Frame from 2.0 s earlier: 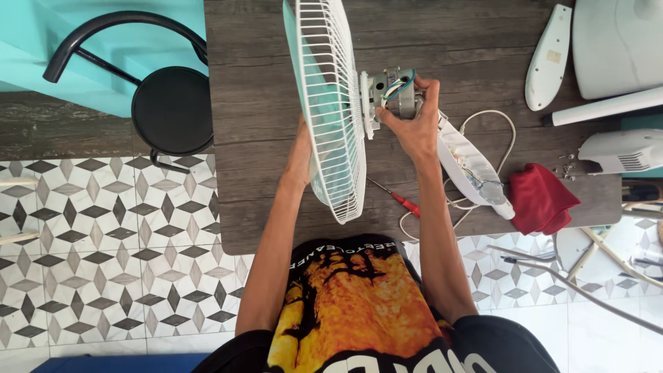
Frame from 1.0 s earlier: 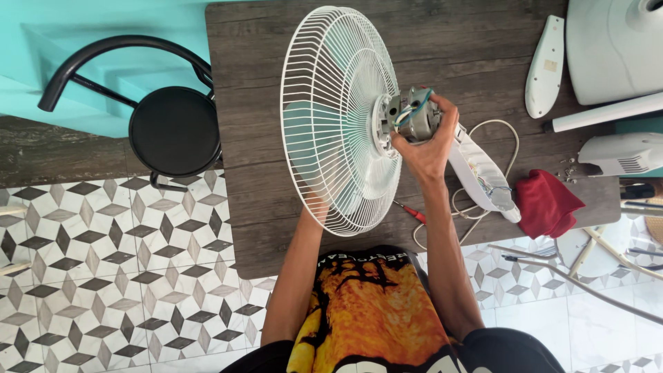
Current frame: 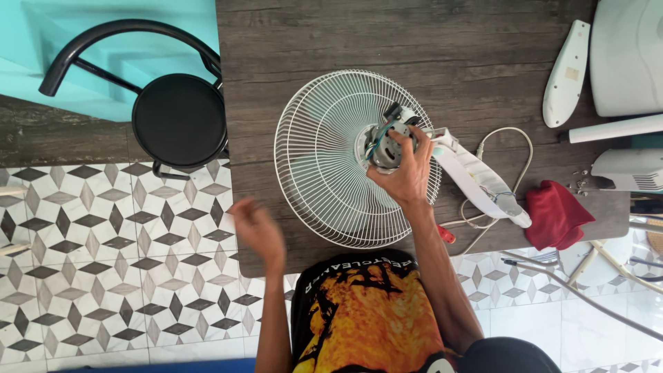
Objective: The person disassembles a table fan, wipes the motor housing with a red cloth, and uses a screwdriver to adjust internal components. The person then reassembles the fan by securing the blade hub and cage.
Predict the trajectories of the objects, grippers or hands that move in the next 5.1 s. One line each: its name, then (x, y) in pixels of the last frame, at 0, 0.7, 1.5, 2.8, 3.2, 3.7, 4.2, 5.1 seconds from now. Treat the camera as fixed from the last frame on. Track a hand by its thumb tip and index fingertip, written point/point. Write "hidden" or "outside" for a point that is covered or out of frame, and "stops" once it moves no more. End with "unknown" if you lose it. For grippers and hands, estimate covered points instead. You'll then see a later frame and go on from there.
left hand: (260, 211)/(256, 202) (364, 151)/(360, 141) (361, 145)/(358, 137) (370, 152)/(359, 145) (355, 139)/(356, 139) (356, 128)/(360, 134) (358, 126)/(362, 133) (352, 145)/(356, 148)
right hand: (373, 167)/(393, 133) (358, 177)/(387, 138) (374, 152)/(385, 157) (392, 143)/(393, 110) (407, 147)/(409, 129) (394, 170)/(396, 157) (402, 176)/(406, 168) (382, 186)/(385, 177)

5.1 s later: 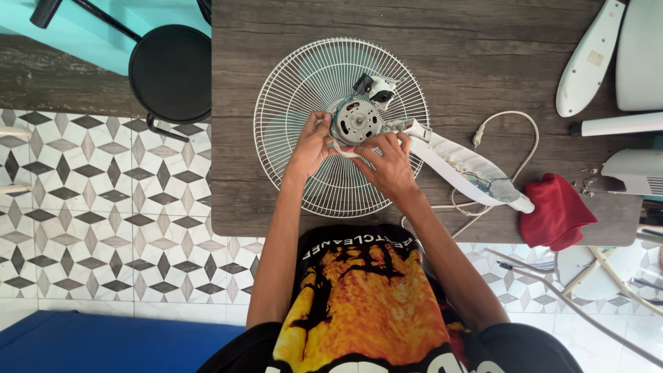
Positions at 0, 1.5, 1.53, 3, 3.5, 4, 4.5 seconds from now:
white fan head with wire cage and motor: (343, 126) (345, 120) (345, 120) (345, 128) (339, 131) (328, 128) (325, 125)
white gearbox with black capacitor: (377, 89) (377, 89) (377, 89) (379, 88) (377, 94) (360, 98) (358, 107)
left hand: (327, 116)/(332, 119) (322, 115)/(335, 128) (323, 115)/(336, 127) (347, 125)/(337, 115) (349, 124)/(340, 104) (344, 108)/(348, 98) (341, 110)/(345, 103)
right hand: (353, 161)/(357, 151) (349, 142)/(359, 91) (350, 143)/(358, 91) (377, 109)/(390, 78) (385, 97)/(373, 76) (365, 105)/(375, 75) (348, 124)/(369, 91)

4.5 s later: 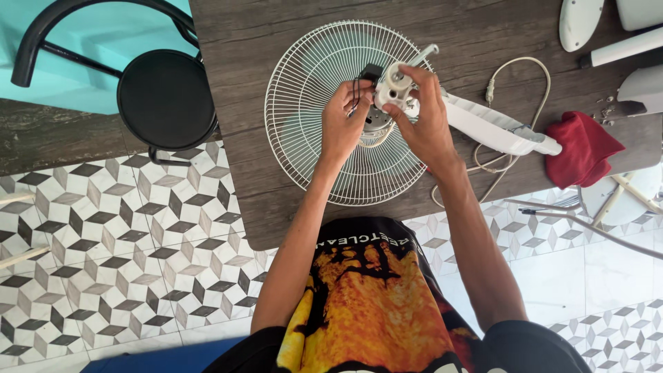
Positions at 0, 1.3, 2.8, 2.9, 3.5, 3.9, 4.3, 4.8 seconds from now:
white gearbox with black capacitor: (392, 86) (379, 92) (376, 98) (376, 100) (381, 106) (384, 105) (383, 98) (389, 91)
left hand: (370, 94)/(371, 86) (349, 92)/(347, 69) (379, 135)/(355, 111) (385, 146)/(359, 114) (370, 105)/(376, 84) (370, 99)/(374, 87) (362, 99)/(362, 92) (357, 97)/(363, 83)
right hand: (384, 106)/(403, 67) (388, 117)/(413, 67) (400, 80)/(407, 59) (392, 88)/(400, 67) (383, 121)/(397, 72) (379, 118)/(401, 73) (372, 125)/(402, 77) (384, 111)/(409, 80)

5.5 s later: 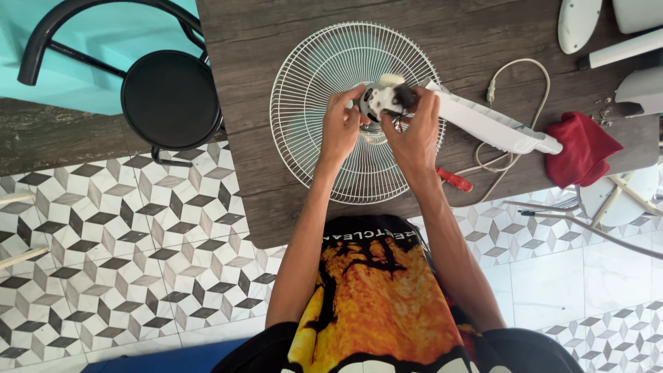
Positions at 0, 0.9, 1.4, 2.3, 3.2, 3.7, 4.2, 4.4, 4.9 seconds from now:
white fan head with wire cage and motor: (358, 112) (359, 111) (358, 111) (357, 110) (357, 113) (357, 113) (359, 112) (362, 111) (376, 106)
red-handled screwdriver: (449, 177) (449, 177) (449, 177) (449, 177) (449, 177) (449, 177) (449, 177) (449, 177) (465, 170)
left hand: (358, 108)/(365, 88) (368, 114)/(371, 98) (384, 125)/(361, 85) (385, 121)/(377, 80) (384, 116)/(371, 76) (383, 117)/(372, 75) (384, 116)/(374, 74) (385, 120)/(363, 67) (396, 96)/(391, 77)
right hand: (382, 113)/(411, 86) (378, 119)/(406, 84) (387, 110)/(392, 72) (394, 104)/(403, 76) (399, 94)/(397, 76) (387, 105)/(384, 80) (385, 122)/(400, 67) (427, 134)/(441, 107) (449, 185)/(457, 173)

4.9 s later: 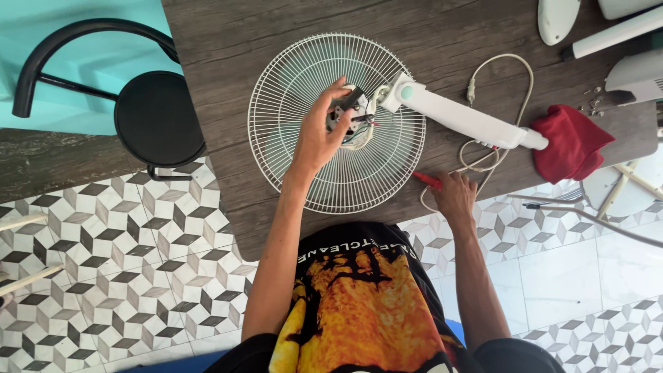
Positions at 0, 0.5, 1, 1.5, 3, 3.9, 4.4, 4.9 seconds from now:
white fan head with wire cage and motor: (337, 122) (351, 118) (347, 124) (345, 123) (346, 132) stops
white gearbox with black capacitor: (347, 102) (346, 95) (365, 107) (365, 106) (367, 110) stops
red-handled screwdriver: (428, 180) (479, 192) (536, 123) (580, 116) (538, 97) (521, 109) (520, 113) (504, 91)
left hand: (354, 111)/(350, 92) (348, 100)/(346, 84) (367, 115)/(367, 103) (347, 125)/(337, 101) (387, 134)/(377, 98) (390, 131)/(376, 99) stops
right hand: (431, 189)/(439, 177) (485, 204)/(495, 192) (554, 127)/(567, 120) (598, 106)/(605, 97) (543, 80)/(574, 73) (523, 94)/(559, 80) (515, 91)/(554, 83) (497, 73)/(549, 35)

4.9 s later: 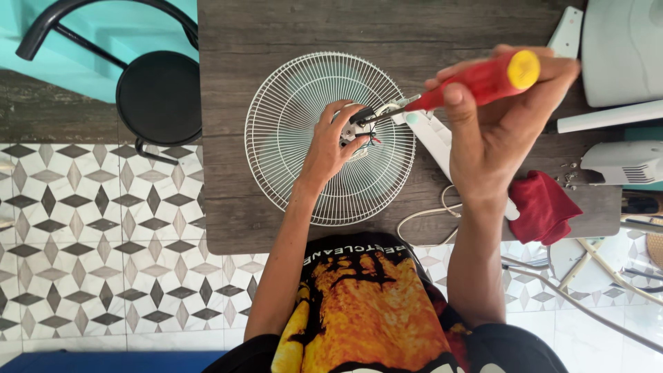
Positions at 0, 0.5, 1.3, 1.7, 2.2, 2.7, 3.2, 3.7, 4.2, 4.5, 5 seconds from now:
red-handled screwdriver: (451, 93) (472, 101) (450, 108) (438, 112) (429, 115) (417, 117) (429, 111) (428, 111) (430, 118) (440, 124) (458, 132)
left hand: (370, 140)/(364, 109) (374, 138)/(369, 107) (372, 139)/(368, 109) (373, 139)/(369, 110) (371, 139)/(369, 109) (371, 139)/(367, 108) (372, 137)/(368, 108) (372, 138)/(368, 107) (372, 138)/(369, 106) (369, 138)/(362, 99) (363, 134)/(365, 123)
right hand: (458, 90)/(505, 69) (471, 86)/(502, 71) (458, 105)/(526, 62) (449, 103)/(509, 74) (440, 102)/(496, 68) (422, 91)/(469, 68) (458, 100)/(508, 60) (441, 96)/(499, 67) (441, 103)/(500, 73) (461, 110)/(523, 79) (485, 130)/(528, 101)

